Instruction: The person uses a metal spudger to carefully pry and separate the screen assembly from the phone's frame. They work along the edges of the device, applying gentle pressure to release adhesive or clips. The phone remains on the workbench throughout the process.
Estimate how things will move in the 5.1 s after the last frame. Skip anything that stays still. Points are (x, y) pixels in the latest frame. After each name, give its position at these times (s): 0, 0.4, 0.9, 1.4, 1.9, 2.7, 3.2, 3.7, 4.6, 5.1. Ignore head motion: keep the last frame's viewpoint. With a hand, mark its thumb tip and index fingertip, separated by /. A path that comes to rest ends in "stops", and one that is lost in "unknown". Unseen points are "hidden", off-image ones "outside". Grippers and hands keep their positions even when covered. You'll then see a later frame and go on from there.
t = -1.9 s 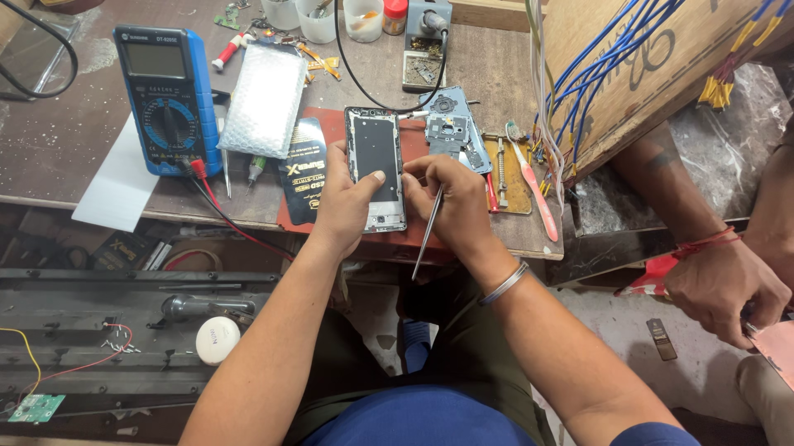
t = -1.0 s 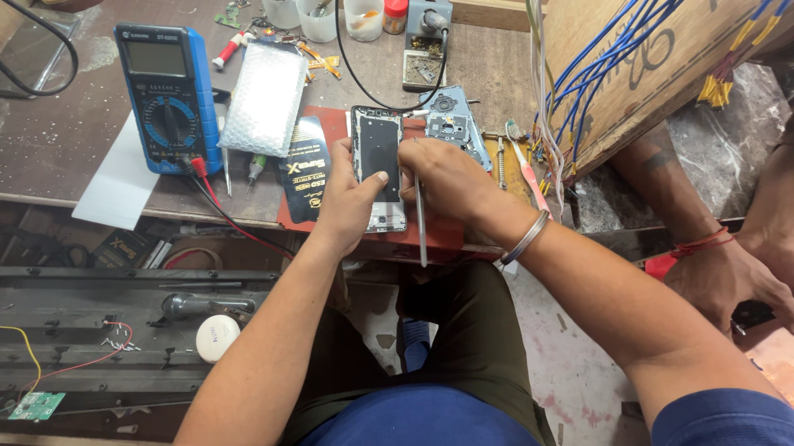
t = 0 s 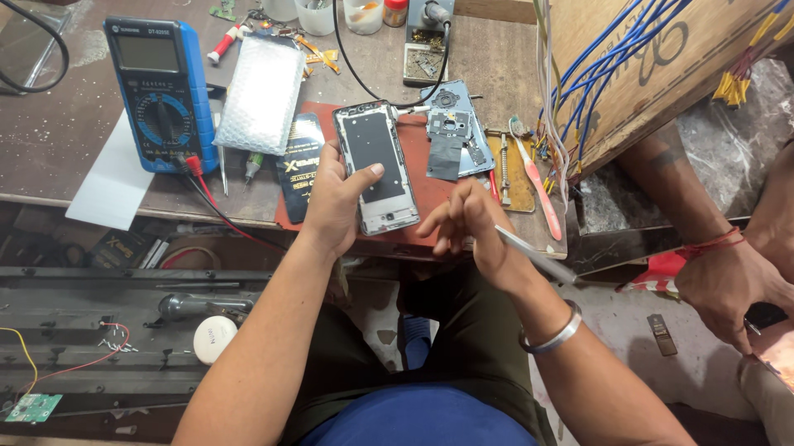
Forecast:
metal tweezers (prying tool): (521, 248) (467, 209) (468, 207) (462, 206) (456, 202) (474, 186) (452, 208) (428, 194) (511, 252) (493, 313)
right hand: (470, 199)/(457, 215) (424, 178)/(437, 175) (419, 184)/(428, 184) (414, 186)/(424, 187) (411, 184)/(421, 187) (426, 179)/(433, 176) (411, 172)/(421, 169) (401, 163)/(418, 160) (445, 239)/(473, 229) (438, 303)/(464, 290)

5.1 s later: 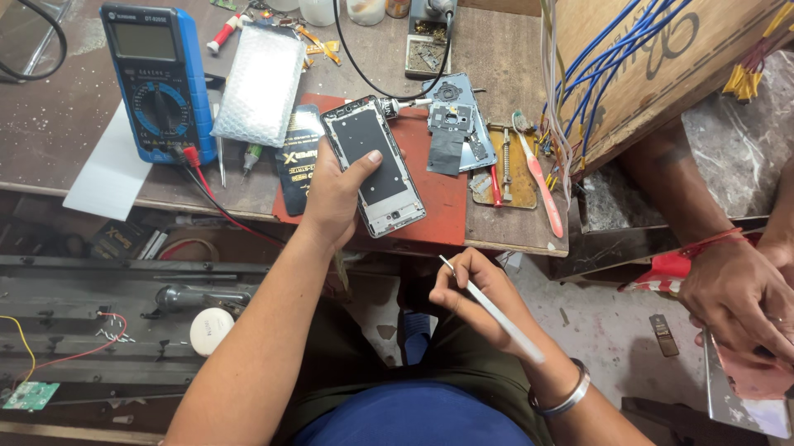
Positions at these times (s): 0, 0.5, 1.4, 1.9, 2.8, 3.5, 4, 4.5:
metal tweezers (prying tool): (493, 310) (484, 320) (474, 219) (473, 218) (478, 205) (476, 209) (484, 212) (483, 216)
left hand: (376, 156)/(363, 126) (372, 153)/(358, 123) (385, 167)/(369, 150) (386, 164)/(368, 148) (388, 163)/(368, 149) (386, 160)/(368, 144) (384, 165)/(370, 142) (376, 158)/(366, 132)
right hand: (437, 299)/(463, 286) (436, 311)/(456, 296) (418, 194)/(439, 204) (418, 192)/(441, 204) (420, 182)/(448, 190) (419, 183)/(446, 191) (439, 164)/(455, 176) (430, 174)/(457, 185)

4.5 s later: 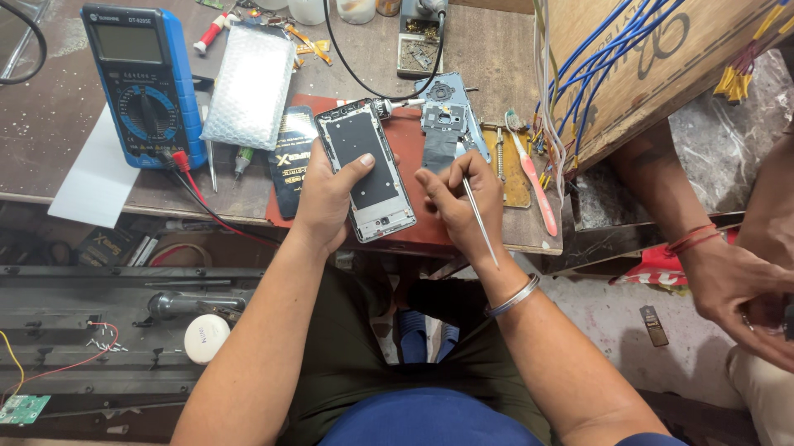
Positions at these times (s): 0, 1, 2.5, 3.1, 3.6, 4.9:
opened smartphone frame: (365, 170) (366, 171) (373, 183) stops
metal tweezers (prying tool): (478, 216) (495, 210) (468, 180) (471, 175) (465, 185) (458, 173)
left hand: (369, 158)/(359, 132) (372, 160)/(358, 132) (383, 177)/(371, 145) stops
right hand: (424, 174)/(451, 184) (466, 161)/(443, 171) (419, 171)/(423, 158) (424, 165)/(426, 155) (417, 176)/(424, 164) (412, 161)/(416, 146)

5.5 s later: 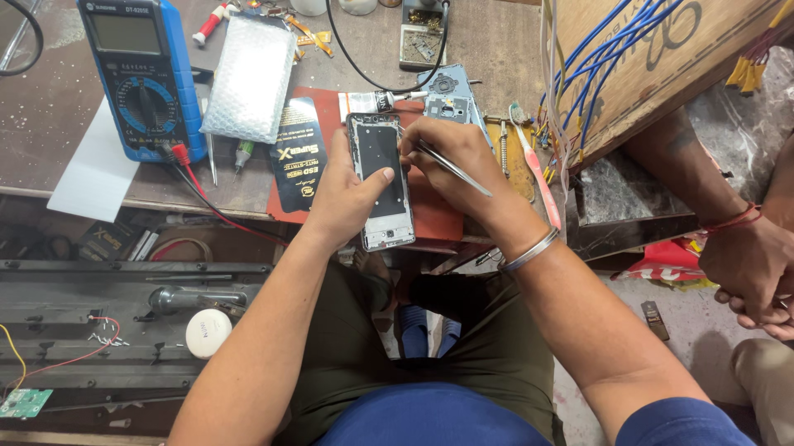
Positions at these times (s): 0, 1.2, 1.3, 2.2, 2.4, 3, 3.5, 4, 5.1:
metal tweezers (prying tool): (449, 166) (469, 178) (470, 197) (457, 206) (450, 210) (466, 193) (449, 202) (472, 177) (466, 183)
left hand: (388, 172)/(371, 136) (382, 167)/(370, 136) stops
right hand: (408, 159)/(407, 148) (422, 156)/(428, 146) (431, 161)/(428, 153) (412, 187)/(416, 180) (408, 184)/(411, 179) (424, 174)/(428, 172) (407, 179)/(408, 174) (430, 160)/(432, 163) (418, 171)/(423, 173)

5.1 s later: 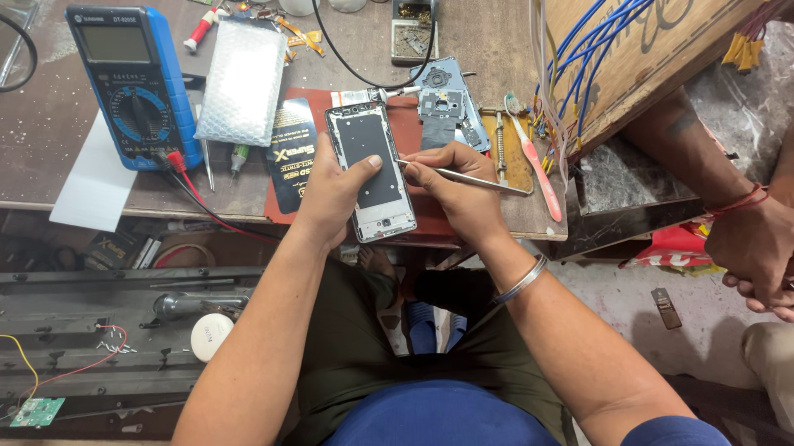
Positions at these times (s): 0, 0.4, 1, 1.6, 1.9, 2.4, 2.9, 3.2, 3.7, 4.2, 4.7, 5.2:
metal tweezers (prying tool): (464, 177) (467, 178) (449, 191) (441, 204) (459, 189) (438, 184) (426, 181) (447, 154) (520, 243) (473, 178) (463, 182) (462, 183)
left hand: (377, 159)/(360, 139) (374, 161)/(359, 139) (375, 161)/(358, 136) (376, 157)/(358, 137) (379, 159)/(361, 141) (381, 159)/(361, 140) (383, 158)/(364, 137) (386, 153)/(366, 133) (376, 158)/(365, 126) (380, 158)/(367, 118) (380, 160)/(365, 124) (380, 162)/(364, 128)
right hand: (415, 167)/(421, 169) (418, 167)/(422, 167) (403, 168)/(405, 165) (404, 175)/(409, 167) (415, 156)/(414, 146) (401, 163)/(413, 159) (399, 166)/(404, 148) (406, 146)/(414, 135) (461, 250)/(487, 227) (426, 160)/(429, 153) (410, 166)/(420, 157) (410, 169)/(418, 166)

